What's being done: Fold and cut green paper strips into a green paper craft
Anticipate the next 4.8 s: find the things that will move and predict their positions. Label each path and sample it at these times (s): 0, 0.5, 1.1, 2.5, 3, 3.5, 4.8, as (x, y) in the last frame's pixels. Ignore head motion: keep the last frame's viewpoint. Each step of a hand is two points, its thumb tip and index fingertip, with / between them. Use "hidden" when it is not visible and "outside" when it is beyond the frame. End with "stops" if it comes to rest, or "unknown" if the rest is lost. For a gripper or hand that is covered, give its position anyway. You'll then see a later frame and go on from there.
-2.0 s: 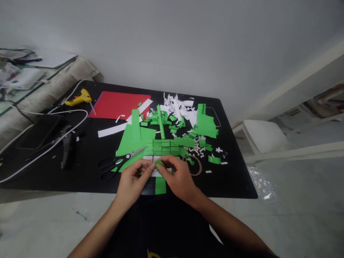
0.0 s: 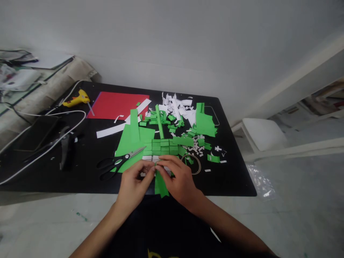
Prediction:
thin roll of tape: (192, 164) (192, 164) (192, 164) (192, 164) (192, 164) (190, 163) (183, 164)
narrow green paper strip: (162, 183) (164, 184) (159, 181) (163, 184) (165, 182) (160, 169) (160, 169)
left hand: (155, 167)/(155, 169) (157, 168)/(159, 170) (156, 167)/(155, 170) (159, 165)/(157, 170) (162, 163)/(159, 169) (151, 151)/(153, 148) (119, 168)/(116, 161)
right hand: (159, 166)/(155, 165) (162, 166)/(156, 165) (185, 147)/(180, 147) (160, 172)/(160, 173) (162, 171)/(161, 174) (186, 174)/(181, 151) (179, 168)/(179, 149)

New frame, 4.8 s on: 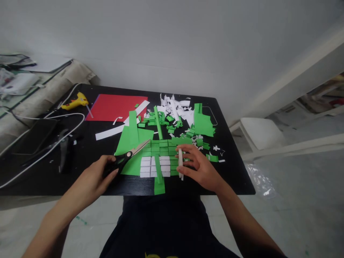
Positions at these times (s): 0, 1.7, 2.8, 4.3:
thin roll of tape: (181, 163) (173, 178) (194, 158) (194, 158)
right hand: (178, 167)/(177, 149) (172, 185)/(166, 165) (179, 164)/(167, 152) (158, 178)/(158, 168)

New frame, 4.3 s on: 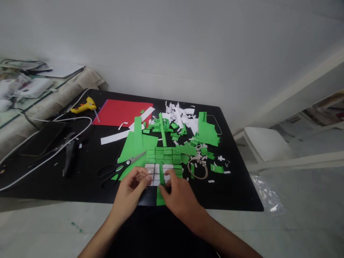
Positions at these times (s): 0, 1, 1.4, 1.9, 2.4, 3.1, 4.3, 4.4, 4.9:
narrow green paper strip: (162, 177) (160, 172) (163, 181) (163, 175) (162, 180) (162, 181) (161, 183) (161, 183) (162, 186)
left hand: (151, 174)/(149, 177) (158, 179)/(154, 172) (158, 182)/(158, 172) (155, 175)/(156, 177) (158, 174)/(160, 176) (158, 174)/(160, 175) (159, 173)/(160, 178) stops
right hand: (161, 187)/(161, 176) (166, 184)/(174, 156) (168, 183)/(166, 181) (164, 179)/(159, 171) (164, 181)/(157, 171) (164, 181)/(157, 172) (164, 178)/(161, 177) (165, 177)/(162, 178) (165, 177)/(165, 172)

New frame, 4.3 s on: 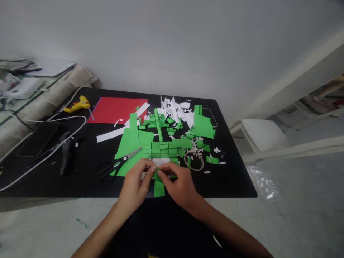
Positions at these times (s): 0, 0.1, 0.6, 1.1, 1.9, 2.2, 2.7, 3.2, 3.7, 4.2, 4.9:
narrow green paper strip: (157, 176) (157, 176) (158, 178) (159, 179) (159, 180) (154, 181) (156, 175) (162, 173) (163, 171) (161, 175) (155, 165)
left hand: (155, 166)/(156, 171) (155, 166)/(156, 171) (157, 167)/(156, 170) (158, 170)/(159, 171) (160, 171)/(161, 174) (159, 170)/(158, 169) (160, 173)/(156, 173) (160, 170)/(158, 176) (155, 172)/(154, 179) (153, 176)/(149, 183) (148, 165)/(149, 169)
right hand: (160, 171)/(157, 170) (160, 170)/(158, 171) (161, 170)/(160, 165) (164, 169)/(160, 169) (169, 165)/(166, 167) (188, 152)/(182, 152) (161, 171)/(161, 173) (162, 176)/(163, 173) (169, 162)/(170, 169) (166, 172)/(172, 177) (188, 166)/(188, 151)

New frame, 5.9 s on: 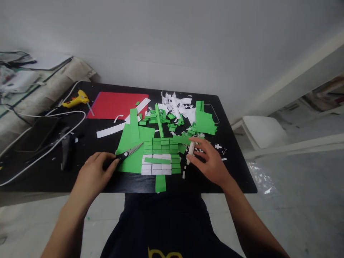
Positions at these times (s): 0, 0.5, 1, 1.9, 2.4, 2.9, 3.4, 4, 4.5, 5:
black-handled scissors: (121, 156) (120, 157) (123, 154) (138, 164) (142, 165) (132, 158) (120, 154) stops
thin roll of tape: (190, 152) (181, 161) (176, 165) (174, 167) (173, 172) (176, 170) (189, 156) stops
left hand: (117, 161)/(115, 160) (114, 165)/(112, 161) (117, 165)/(114, 164) (131, 173)/(130, 165) (131, 172)/(133, 167) (126, 168)/(121, 165) (115, 163)/(112, 161) (148, 163)/(150, 161) (147, 163)/(146, 167) (141, 160)/(140, 163)
right hand: (189, 154)/(188, 139) (182, 157)/(177, 146) (174, 165)/(172, 149) (172, 168)/(168, 152) (169, 172)/(163, 157) (174, 171)/(171, 158) (188, 162)/(181, 150) (158, 181)/(152, 158) (156, 167)/(152, 151) (157, 160)/(152, 157)

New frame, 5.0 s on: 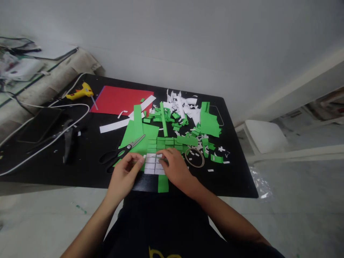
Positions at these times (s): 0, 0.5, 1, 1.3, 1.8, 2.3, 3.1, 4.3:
black-handled scissors: (124, 150) (124, 150) (124, 150) (124, 150) (124, 150) (124, 150) (124, 150) (136, 151)
narrow green paper strip: (158, 156) (159, 158) (158, 161) (158, 161) (157, 163) (159, 164) (167, 164) (168, 166)
left hand: (145, 158)/(143, 161) (153, 161)/(152, 165) (153, 160)/(153, 164) (153, 160)/(153, 164) (153, 160)/(152, 165) (155, 160)/(155, 161) (153, 156)/(152, 155) (129, 164)/(125, 159)
right hand: (160, 159)/(155, 156) (156, 163)/(153, 159) (157, 163)/(154, 162) (157, 164)/(153, 162) (156, 164)/(151, 164) (154, 165)/(150, 165) (181, 164)/(179, 155) (187, 160)/(186, 145)

